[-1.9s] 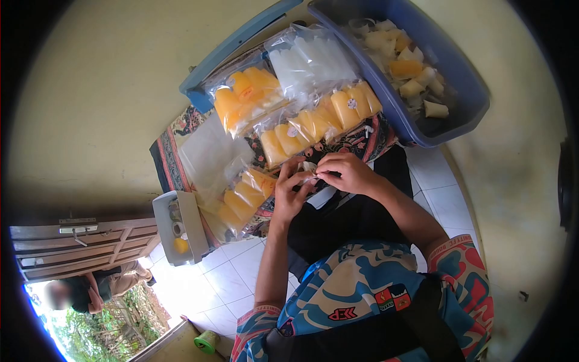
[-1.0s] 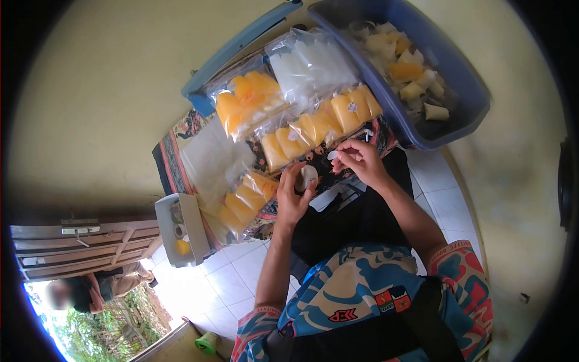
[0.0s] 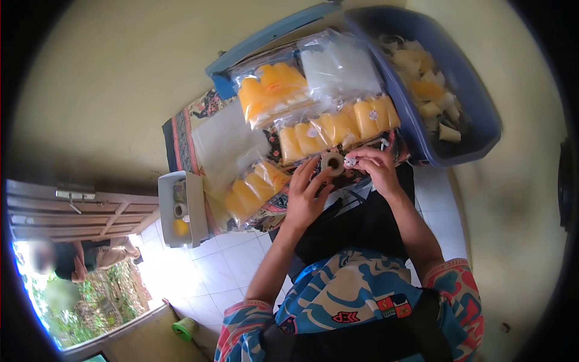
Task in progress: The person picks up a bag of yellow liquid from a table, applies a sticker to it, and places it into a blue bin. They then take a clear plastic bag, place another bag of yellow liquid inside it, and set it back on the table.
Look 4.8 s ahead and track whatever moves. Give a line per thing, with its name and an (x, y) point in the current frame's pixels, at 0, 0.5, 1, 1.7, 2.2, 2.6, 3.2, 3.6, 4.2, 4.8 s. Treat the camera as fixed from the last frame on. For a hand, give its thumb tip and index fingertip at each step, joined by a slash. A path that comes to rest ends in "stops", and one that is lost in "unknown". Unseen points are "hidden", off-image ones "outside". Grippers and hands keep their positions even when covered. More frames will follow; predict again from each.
small round sticker: (350, 162) (300, 166) (275, 172) (264, 177) (260, 179) (262, 178) (266, 191) (267, 185) (251, 188) (252, 185)
left hand: (329, 185)/(329, 167) (223, 179)/(217, 167) (239, 162)/(238, 162) (232, 158)/(231, 156) (259, 181)/(257, 177) (257, 184)/(253, 182) (259, 195)/(254, 192) (240, 188)/(244, 182) (243, 169)/(245, 161) (243, 170)/(245, 162)
right hand: (360, 159)/(349, 155) (302, 167)/(296, 155) (278, 170)/(272, 162) (266, 176)/(264, 172) (263, 175)/(262, 172) (268, 177)/(266, 169) (268, 190)/(269, 187) (269, 182)/(272, 181) (252, 185)/(256, 189) (254, 181)/(257, 185)

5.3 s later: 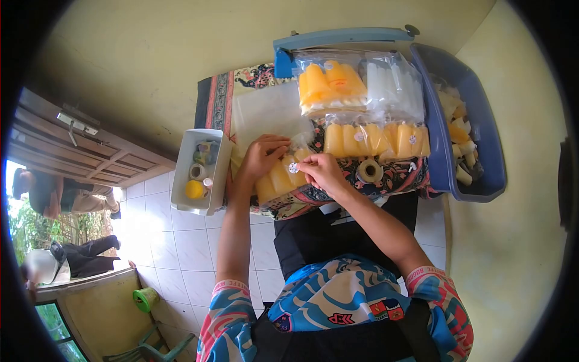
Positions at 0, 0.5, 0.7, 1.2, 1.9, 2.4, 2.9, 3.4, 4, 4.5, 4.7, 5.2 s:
small round sticker: (294, 167) (294, 168) (295, 168) (296, 168) (297, 168) (294, 169) (294, 170) (302, 175) (359, 126) (353, 126) (353, 125) hidden
bag of yellow liquid tubes: (282, 175) (283, 176) (282, 177) (283, 176) (292, 172) (290, 174) (290, 175) (297, 175) (355, 128) (348, 131) stops
left hand: (283, 150)/(287, 142) (288, 158)/(289, 141) (290, 166)/(292, 140) (292, 168)/(294, 139) (279, 152)/(274, 146) (276, 154)/(271, 155) (279, 153)/(272, 161) (282, 160)/(279, 161) (339, 102)/(335, 108) (341, 110)/(337, 101) (342, 115)/(343, 105) (346, 118)/(344, 105)
right hand: (297, 164)/(298, 171) (298, 166)/(300, 172) (298, 167)/(301, 172) (300, 171)/(300, 168) (320, 188)/(320, 172) (324, 192)/(322, 188) (329, 195)/(327, 192) (331, 196)/(329, 193) (386, 136)/(384, 132) (355, 147)/(359, 122) stops

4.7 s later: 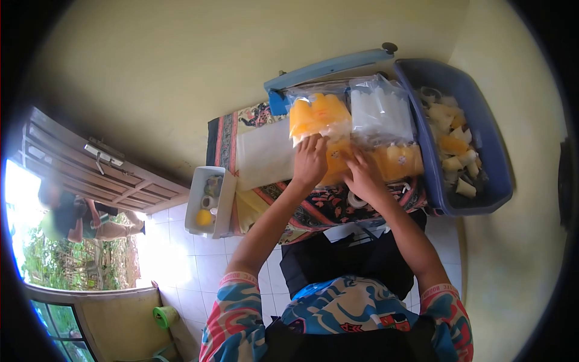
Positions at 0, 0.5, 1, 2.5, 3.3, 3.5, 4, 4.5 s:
stack of empty plastic bags: (265, 155) (265, 155) (265, 155) (265, 155) (269, 153) (269, 155) (269, 153) (255, 139)
left hand: (326, 147)/(326, 137) (331, 149)/(328, 136) (325, 151)/(323, 141) (299, 129)/(292, 119) (255, 154)/(236, 146) (250, 154)/(232, 148) (252, 155)/(243, 153) (234, 134)/(225, 125)
right hand: (344, 175)/(344, 151) (346, 172)/(346, 150) (335, 148)/(337, 141) (353, 176)/(354, 171) (351, 195)/(350, 192) (356, 199)/(356, 196) (361, 204)/(360, 201) (373, 212)/(372, 207)

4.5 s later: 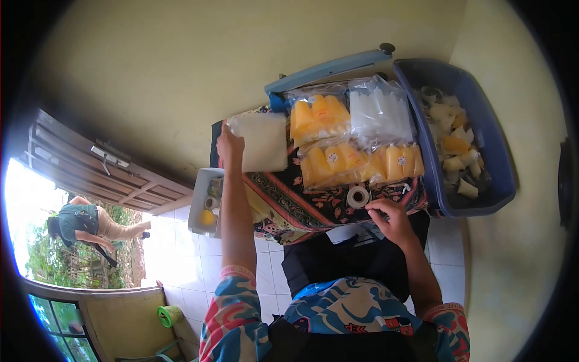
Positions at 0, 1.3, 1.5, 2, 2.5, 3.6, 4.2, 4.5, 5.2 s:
clear plastic bag: hidden hidden hidden hidden hidden (274, 204) (278, 202) (286, 203) (231, 194)
left hand: (236, 137)/(228, 128) (223, 143)/(218, 146) (223, 142)/(219, 144) (218, 131)/(217, 134) (228, 129)/(229, 131) (264, 232)/(261, 233) (271, 229)/(266, 229) (256, 230)/(253, 223) (220, 194)/(220, 192)
right hand: (371, 212)/(370, 207) (426, 199)/(426, 192) (463, 171)/(464, 165) (461, 157)/(461, 152) (466, 157)/(466, 151) (286, 205)/(284, 201) (300, 176)/(300, 181) (298, 176)/(300, 181) (300, 152)/(301, 138)

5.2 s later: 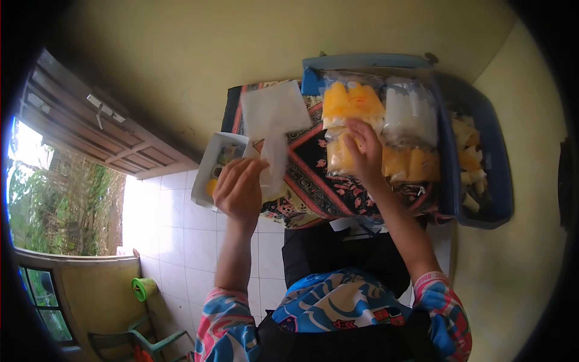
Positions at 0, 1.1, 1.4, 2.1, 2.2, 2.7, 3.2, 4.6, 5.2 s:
clear plastic bag: (273, 166) (309, 180) (307, 182) (306, 182) (306, 182) (307, 181) (297, 175) (305, 180) (307, 176)
white plastic supply box: (218, 165) (218, 165) (218, 165) (209, 135) (214, 127) (224, 124) stops
left hand: (257, 163)/(260, 160) (264, 205)/(258, 196) (205, 198)/(185, 199) (204, 161)/(184, 156) (207, 151)/(188, 148) (210, 152)/(194, 154) (298, 214)/(296, 201) (309, 218)/(306, 212) (322, 212)/(321, 199)
right hand: (346, 134)/(349, 121) (343, 178)/(340, 158) (340, 183)/(332, 178) (340, 183)/(333, 181) (341, 183)/(334, 180) (333, 182)/(328, 174) (326, 171)/(321, 160) (327, 196)/(323, 197) (326, 197)/(325, 201)

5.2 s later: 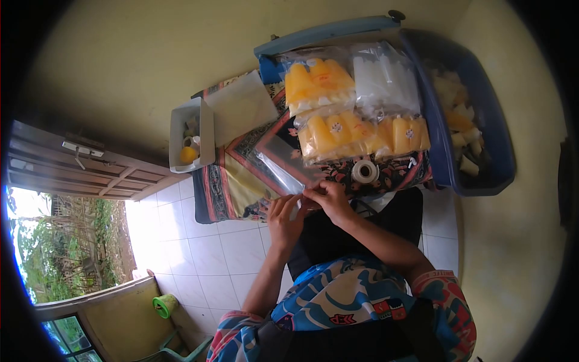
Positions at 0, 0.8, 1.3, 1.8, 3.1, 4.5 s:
clear plastic bag: (280, 172) (279, 173) (274, 171) (275, 173) (293, 177) (301, 179)
left hand: (304, 207)/(300, 194) (291, 218)/(289, 207) (285, 219)/(283, 210) (267, 214)/(265, 211) (272, 219)/(271, 219) (271, 209)/(272, 206)
right hand: (305, 191)/(306, 194) (306, 185)/(306, 186) (309, 160)/(308, 165) (313, 159)/(318, 165) (328, 176)/(324, 169) (329, 190)/(328, 180)

